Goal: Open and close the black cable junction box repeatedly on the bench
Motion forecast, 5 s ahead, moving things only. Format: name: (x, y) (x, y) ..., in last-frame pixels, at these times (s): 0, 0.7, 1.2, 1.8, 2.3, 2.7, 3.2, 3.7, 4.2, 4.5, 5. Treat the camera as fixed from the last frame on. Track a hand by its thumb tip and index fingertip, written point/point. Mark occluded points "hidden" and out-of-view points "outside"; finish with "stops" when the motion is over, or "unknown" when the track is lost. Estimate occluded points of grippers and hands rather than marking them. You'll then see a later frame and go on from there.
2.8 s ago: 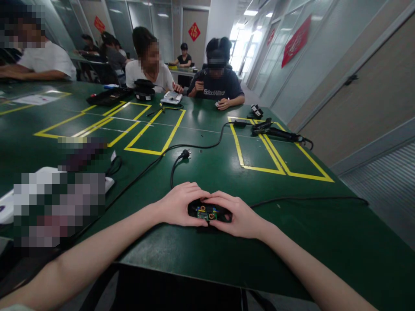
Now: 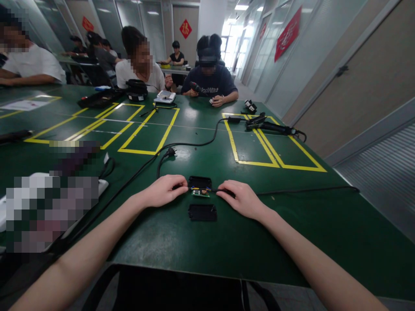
black power cord with inline circuit board: (201, 192) (203, 203) (202, 197) stops
black junction box base: (202, 213) (202, 213) (202, 202) stops
left hand: (188, 189)/(183, 193) (191, 199)/(181, 205) (191, 198)/(182, 198) (188, 197)/(184, 196) (188, 192)/(189, 195) (186, 195)/(187, 198) (188, 191)/(195, 180) (188, 191)/(196, 184) (188, 191)/(197, 184) (188, 191)/(196, 185) (187, 191)/(189, 191)
right hand: (216, 192)/(217, 195) (217, 197)/(222, 207) (217, 195)/(218, 200) (217, 195)/(215, 196) (217, 196)/(212, 196) (216, 197)/(214, 203) (214, 188)/(208, 182) (216, 186)/(211, 184) (216, 186)/(210, 184) (217, 185)/(212, 184) (219, 184)/(215, 190)

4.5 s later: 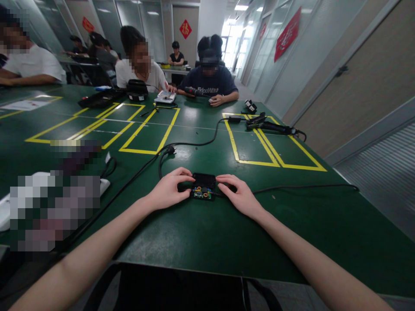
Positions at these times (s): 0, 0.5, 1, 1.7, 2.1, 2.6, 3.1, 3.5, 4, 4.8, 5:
black junction box lid: (204, 180) (205, 182) (203, 188) (203, 191) stops
left hand: (189, 190)/(197, 184) (188, 190)/(190, 191) (186, 194)/(188, 191) (186, 195)/(191, 193) (187, 198)/(196, 191) (189, 201)/(197, 192) (193, 199)/(196, 190) (194, 196)/(196, 189) (198, 198)/(199, 190) (206, 200)/(211, 186) (210, 208)/(210, 181)
right hand: (218, 184)/(213, 183) (220, 183)/(216, 189) (216, 188)/(214, 192) (214, 200)/(216, 195) (214, 202)/(215, 196) (214, 204)/(218, 198) (213, 201)/(214, 192) (213, 198)/(213, 194) (209, 201)/(207, 194) (209, 199)/(208, 193) (213, 200)/(208, 196)

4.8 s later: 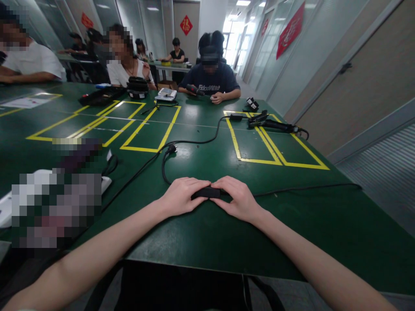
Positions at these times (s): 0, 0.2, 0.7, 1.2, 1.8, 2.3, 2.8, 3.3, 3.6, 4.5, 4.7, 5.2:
black power cord with inline circuit board: (209, 193) (206, 194) (205, 191) (208, 190) (207, 192) (309, 147) (321, 165) (306, 169) (308, 172) (309, 168) (290, 167) (206, 205)
black junction box lid: (209, 190) (206, 190) (204, 188) (208, 188) (205, 189) (309, 144) (321, 162) (310, 166) (314, 168) (316, 170) (299, 171) (195, 197)
black junction box base: (209, 195) (206, 198) (205, 195) (208, 194) (206, 196) (306, 151) (319, 168) (306, 173) (307, 175) (296, 171) (281, 171) (210, 197)
left hand: (208, 198)/(213, 184) (212, 206)/(212, 179) (208, 201)/(206, 185) (209, 198)/(204, 190) (208, 196)/(208, 183) (203, 191)/(208, 185) (200, 191)/(205, 188) (200, 192)/(205, 191) (201, 193)/(205, 192) (201, 193)/(204, 194) (202, 194)/(204, 195) (208, 211)/(210, 191)
right hand: (211, 196)/(210, 191) (215, 198)/(210, 194) (213, 200)/(214, 197) (214, 197)/(209, 187) (215, 201)/(204, 187) (304, 150)/(306, 143) (309, 166)/(317, 165) (316, 166)/(314, 166) (322, 167)/(322, 164) (301, 169)/(305, 169) (285, 169)/(288, 166) (209, 210)/(200, 200)

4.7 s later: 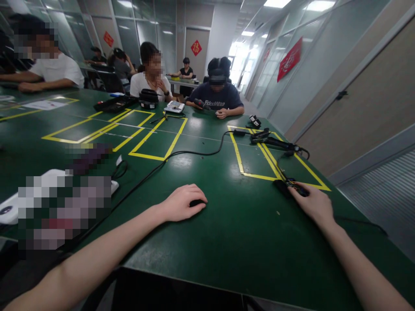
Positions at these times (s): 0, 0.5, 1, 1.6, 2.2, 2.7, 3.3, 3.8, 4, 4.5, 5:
black power cord with inline circuit board: (292, 185) (209, 217) (214, 209) (213, 205) (210, 196) (211, 194) (210, 192) (214, 194) (213, 200) stops
black junction box lid: (300, 189) (198, 208) (210, 193) (215, 193) (215, 184) stops
black junction box base: (283, 188) (213, 209) (213, 209) (213, 209) (213, 209) (213, 209) (213, 209) (213, 209) (213, 209) (212, 203) (212, 203)
left hand: (204, 205)/(207, 206) (211, 224)/(213, 203) (206, 218)/(215, 191) (203, 203)/(210, 200) (199, 194)/(201, 194) (199, 190)/(199, 192) (199, 191)/(199, 192) (200, 191)/(200, 195) (201, 194)/(200, 199) (200, 196)/(199, 198) (199, 195)/(200, 195)
right hand: (287, 186)/(289, 184) (211, 223)/(202, 212) (216, 213)/(208, 197) (214, 209)/(209, 198) (219, 198)/(214, 188) (226, 194)/(226, 197) (226, 195)/(227, 196) (230, 194)/(233, 204) (230, 196)/(235, 209) (228, 197)/(230, 205) (226, 199)/(229, 204)

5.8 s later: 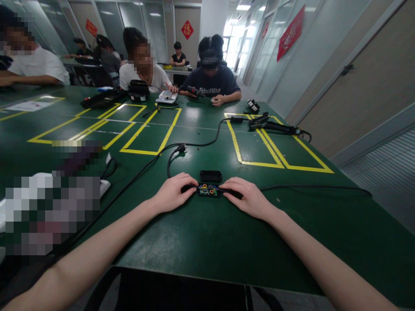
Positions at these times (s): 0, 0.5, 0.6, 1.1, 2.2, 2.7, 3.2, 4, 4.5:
black junction box lid: (211, 176) (211, 176) (211, 176) (211, 176) (210, 179) (211, 179) (211, 179) (211, 186) (210, 190)
left hand: (194, 189)/(198, 189) (196, 189)/(198, 190) (196, 189)/(198, 192) (196, 188)/(198, 192) (200, 198)/(203, 173) (199, 197)/(202, 170) (200, 197)/(203, 173) (201, 192)/(204, 187) (205, 198)/(202, 191)
right hand: (224, 193)/(217, 191) (223, 194)/(219, 196) (223, 194)/(219, 196) (223, 191)/(216, 192) (223, 184)/(219, 182) (222, 183)/(216, 177) (223, 184)/(217, 177) (217, 198)/(212, 188) (214, 199)/(207, 189)

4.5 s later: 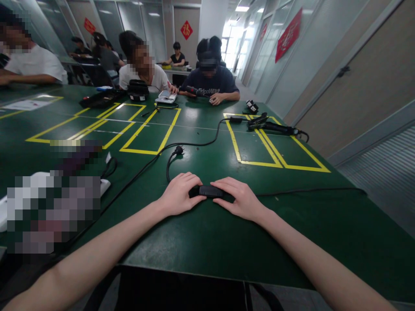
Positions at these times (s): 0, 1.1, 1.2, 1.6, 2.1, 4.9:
black power cord with inline circuit board: (210, 192) (211, 193) (211, 191) (211, 194) (212, 195) (301, 168)
black junction box lid: (210, 189) (211, 188) (211, 188) (211, 191) (212, 193) (300, 164)
black junction box base: (210, 195) (211, 197) (211, 195) (211, 197) (212, 199) (299, 171)
left hand: (205, 197)/(202, 190) (209, 200)/(211, 184) (208, 199)/(208, 185) (210, 200)/(210, 188) (210, 199)/(211, 189) (206, 204)/(210, 201)
right hand: (214, 198)/(207, 188) (215, 199)/(211, 187) (215, 198)/(210, 188) (214, 200)/(213, 193) (213, 201)/(210, 192) (296, 171)/(302, 170)

